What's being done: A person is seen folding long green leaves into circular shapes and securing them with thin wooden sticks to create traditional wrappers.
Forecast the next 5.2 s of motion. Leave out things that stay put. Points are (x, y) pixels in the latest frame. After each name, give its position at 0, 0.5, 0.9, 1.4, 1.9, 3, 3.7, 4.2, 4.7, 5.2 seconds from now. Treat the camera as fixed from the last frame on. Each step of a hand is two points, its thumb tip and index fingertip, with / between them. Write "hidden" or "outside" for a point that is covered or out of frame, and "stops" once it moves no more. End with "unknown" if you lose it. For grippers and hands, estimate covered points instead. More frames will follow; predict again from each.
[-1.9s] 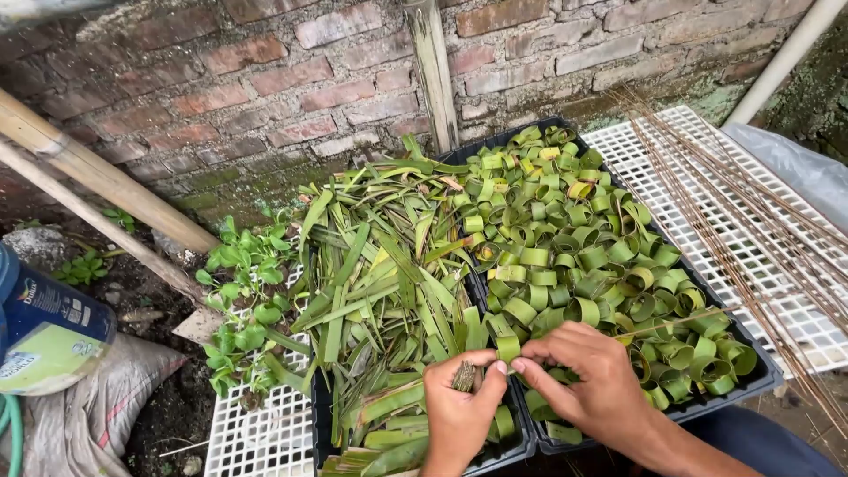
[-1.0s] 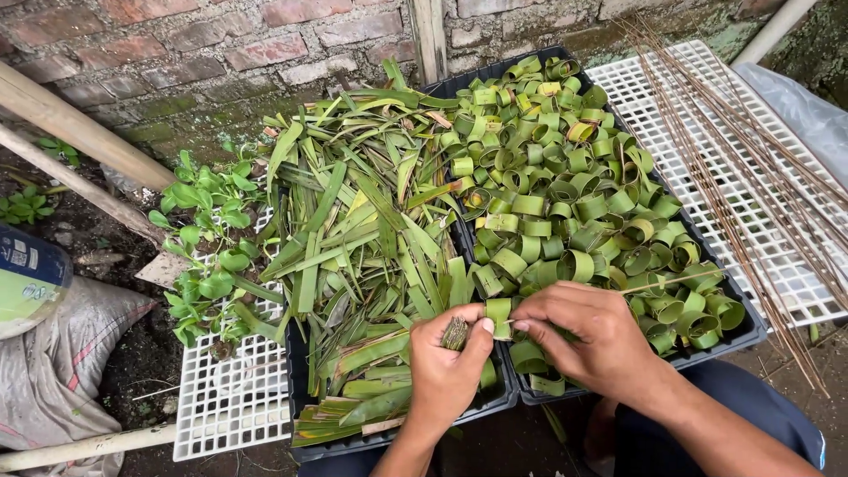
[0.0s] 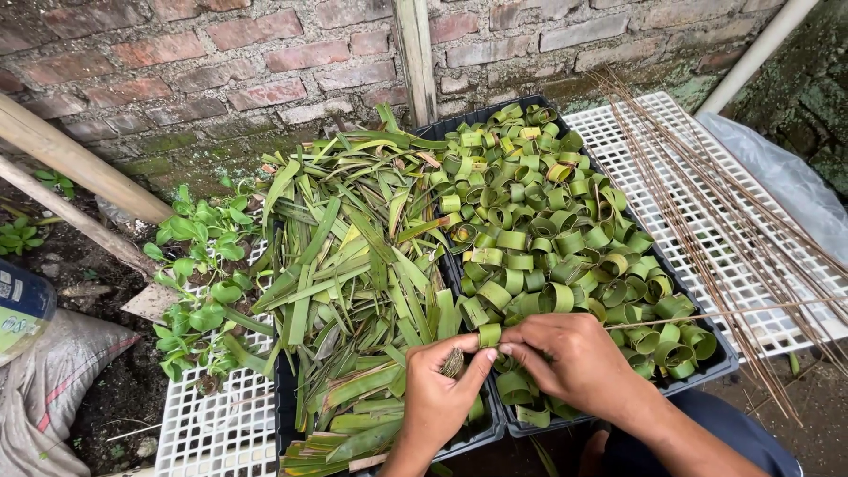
thin wooden stick: (665, 321) (665, 363) (612, 297) (754, 237) outside (513, 270) stops
bunch of green leaf strips: (450, 363) (447, 357) (431, 354) (474, 341) hidden (459, 375) (458, 407) (452, 367) (395, 340) (414, 355)
green leaf ring: (490, 335) (461, 325) (476, 352) (514, 317) hidden hidden hidden hidden hidden hidden
green leaf strip: hidden hidden hidden hidden hidden hidden (500, 340) (494, 387) (449, 348) (462, 336)
left hand: (493, 354)/(487, 338) (462, 337)/(459, 322) (479, 366)/(477, 373) (510, 331)/(506, 323) (587, 349)/(595, 325) (441, 325)/(493, 325) (463, 329)/(499, 347) (505, 373)/(501, 355) (440, 326)/(437, 324) (459, 338)/(457, 326)
right hand: (499, 351)/(501, 348) (518, 339)/(508, 340) (534, 335)/(520, 336) (696, 236)/(675, 233) (697, 251)/(687, 245) (463, 384)/(467, 355) (529, 318)/(540, 290) (517, 345)/(521, 306) (478, 384)/(458, 384) (486, 374)/(476, 320)

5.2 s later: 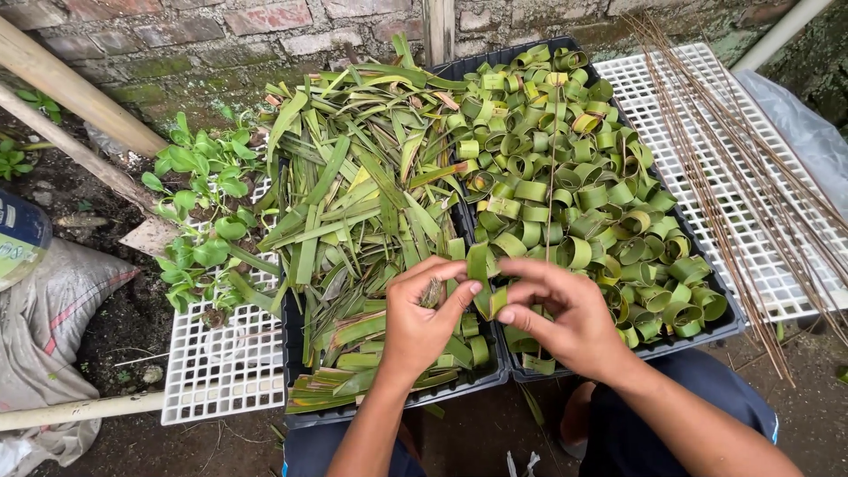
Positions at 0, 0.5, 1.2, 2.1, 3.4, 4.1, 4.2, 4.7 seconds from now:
thin wooden stick: (550, 212) (550, 212) (550, 212) (550, 212) (685, 335) (678, 297) (683, 298) (658, 281)
bunch of green leaf strips: (432, 294) (450, 317) (448, 315) (412, 311) (453, 323) (460, 316) (457, 310) (452, 303)
green leaf strip: (481, 278) (501, 304) (494, 297) (454, 271) (490, 278) (500, 270) (501, 269) (501, 286)
left hand: (478, 280)/(477, 269) (479, 292)/(500, 289) (472, 284)/(493, 282) (456, 289)/(467, 286) (489, 296)/(495, 283) (489, 293)/(497, 278) (491, 285)/(494, 275) (492, 295)/(498, 299)
right hand: (502, 317)/(496, 263) (505, 323)/(505, 239) (509, 315)/(509, 238) (553, 331)/(524, 327) (523, 298)/(519, 299) (520, 280)/(515, 286) (518, 281)/(516, 287) (511, 291)/(507, 296)

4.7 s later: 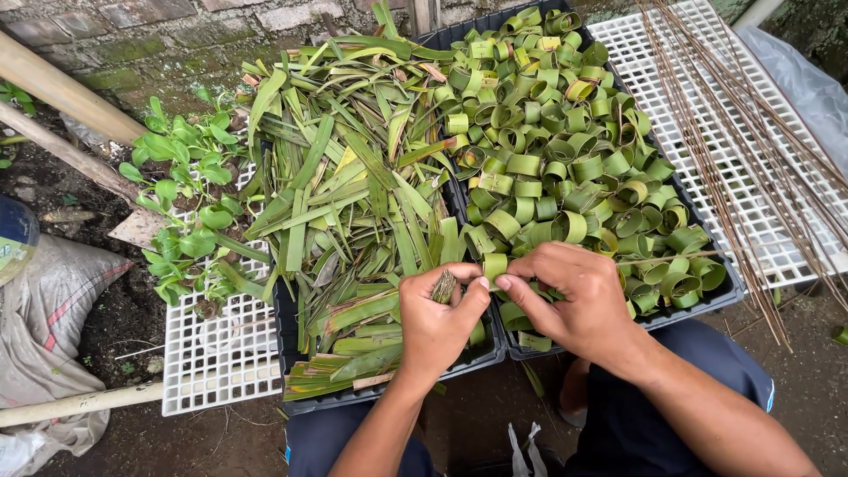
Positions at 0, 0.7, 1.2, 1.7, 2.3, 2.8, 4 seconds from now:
thin wooden stick: (656, 260) (635, 258) (647, 262) (633, 269) (626, 234) (680, 221) (542, 175)
bunch of green leaf strips: (444, 288) (437, 287) (453, 298) (445, 290) (422, 280) (454, 276) (479, 334)
green leaf strip: (494, 269) (489, 274) (493, 267) (485, 261) (463, 254) (479, 242) hidden
left hand: (485, 278)/(491, 282) (479, 280)/(485, 289) (482, 283)/(492, 277) (484, 277)/(488, 276) (471, 271)/(477, 271) (485, 266)/(480, 232) (486, 272)/(517, 249)
right hand: (504, 273)/(501, 279) (507, 275)/(502, 282) (509, 275)/(510, 282) (507, 269)/(504, 272) (557, 255)/(544, 261) (564, 225)/(555, 220) (485, 306)/(484, 290)

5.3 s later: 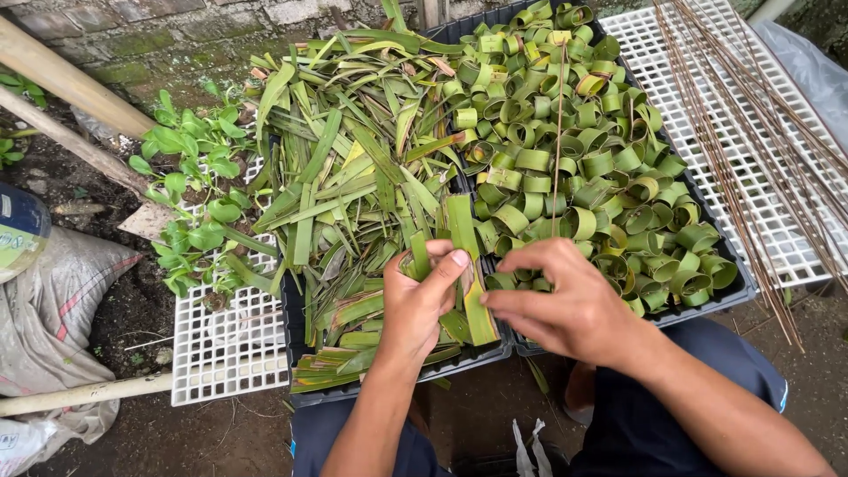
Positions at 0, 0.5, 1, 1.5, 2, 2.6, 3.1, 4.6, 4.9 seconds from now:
thin wooden stick: (556, 166) (556, 166) (556, 166) (556, 166) (556, 166) (620, 226) (684, 288) (668, 302) (665, 268)
bunch of green leaf strips: (420, 261) (434, 273) (458, 295) (440, 286) (455, 299) (438, 272) (450, 294) (443, 287) (457, 278)
green leaf strip with yellow end: (469, 269) (487, 261) (504, 283) (499, 273) (492, 268) (468, 243) (487, 258) (494, 246) (502, 248)
left hand: (463, 257)/(466, 252) (479, 263)/(475, 238) (478, 271)/(500, 262) (475, 266)/(482, 246) (502, 284)/(511, 273) (477, 256)/(485, 258) (489, 276)/(492, 266) (487, 263)/(488, 251) (488, 256)/(498, 256)
right hand: (506, 305)/(491, 307) (502, 297)/(490, 288) (511, 294)/(516, 231) (515, 289)/(528, 249) (511, 285)/(530, 274) (536, 297)/(518, 287) (531, 271)/(520, 274) (520, 262)/(511, 264) (521, 263)/(517, 255)

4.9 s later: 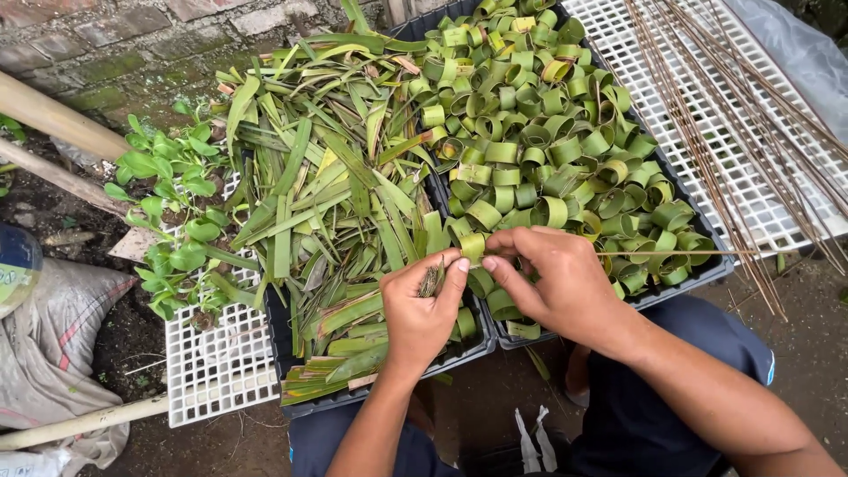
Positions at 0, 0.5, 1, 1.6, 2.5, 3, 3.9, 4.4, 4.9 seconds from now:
thin wooden stick: (633, 253) (609, 240) (595, 238) (618, 242) (604, 242) (578, 241) (657, 210) (587, 179) (526, 152)
bunch of green leaf strips: (431, 281) (424, 286) (422, 288) (424, 298) (415, 290) (405, 298) (435, 279) (409, 277) (465, 313)
green leaf strip with yellow end: (473, 246) (471, 262) (465, 272) (467, 271) (437, 257) (448, 294) (457, 240) hidden hidden
left hand: (459, 256)/(470, 255) (464, 274)/(467, 280) (455, 276)/(461, 293) (452, 287)/(470, 284) (438, 268)/(447, 262) (454, 312)/(431, 329) (446, 270)/(452, 255) (453, 266)/(461, 253) (434, 259)/(504, 278)
right hand: (494, 259)/(489, 252) (482, 272)/(482, 275) (474, 277)/(475, 279) (488, 268)/(478, 274) (491, 260)/(484, 255) (511, 273)/(489, 273) (583, 216)/(589, 230) (557, 232)/(524, 235) (483, 288)/(475, 255)

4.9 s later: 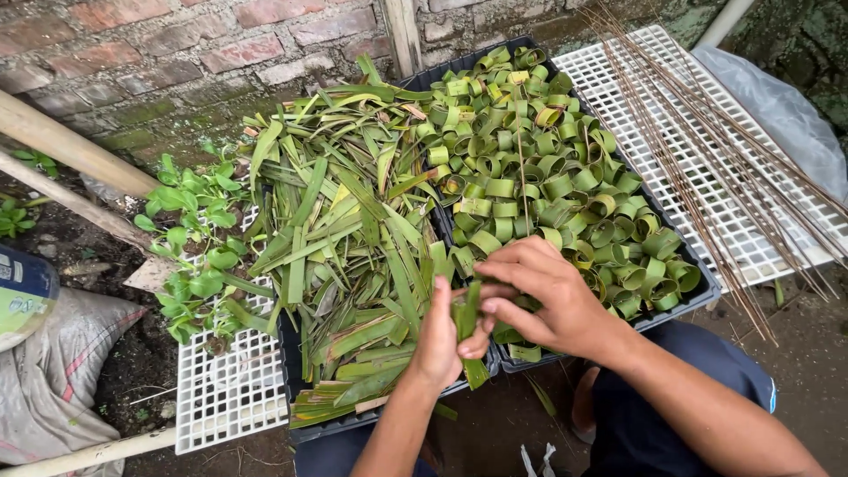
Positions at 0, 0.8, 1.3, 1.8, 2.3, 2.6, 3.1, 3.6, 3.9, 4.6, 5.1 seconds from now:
bunch of green leaf strips: (468, 331) (428, 300) (408, 294) (411, 300) (433, 323) (433, 334) (440, 341) (422, 315) (427, 320) (424, 320) (379, 303)
green leaf strip: (470, 307) (496, 303) (455, 281) (459, 281) (483, 305) (484, 310) (485, 303) (479, 287) (476, 287) (467, 286) (406, 267)
left hand: (438, 280)/(504, 299) (469, 285)/(474, 282) (452, 277)/(451, 279) (456, 288)/(448, 269) (464, 294)/(479, 288) (461, 294)/(476, 292) (459, 294)/(478, 288) (468, 292)/(473, 294) (474, 299)/(476, 294) (465, 296)/(472, 296) (419, 277)/(421, 269)
right hand: (483, 304)/(476, 275) (521, 255)/(521, 242) (477, 327)/(462, 330) (482, 317)/(474, 278) (489, 320)/(487, 258) (508, 301)/(490, 262) (494, 309)/(488, 277) (494, 303)/(490, 280) (491, 301)/(489, 281) (481, 298)/(481, 295) (547, 298)/(526, 304)

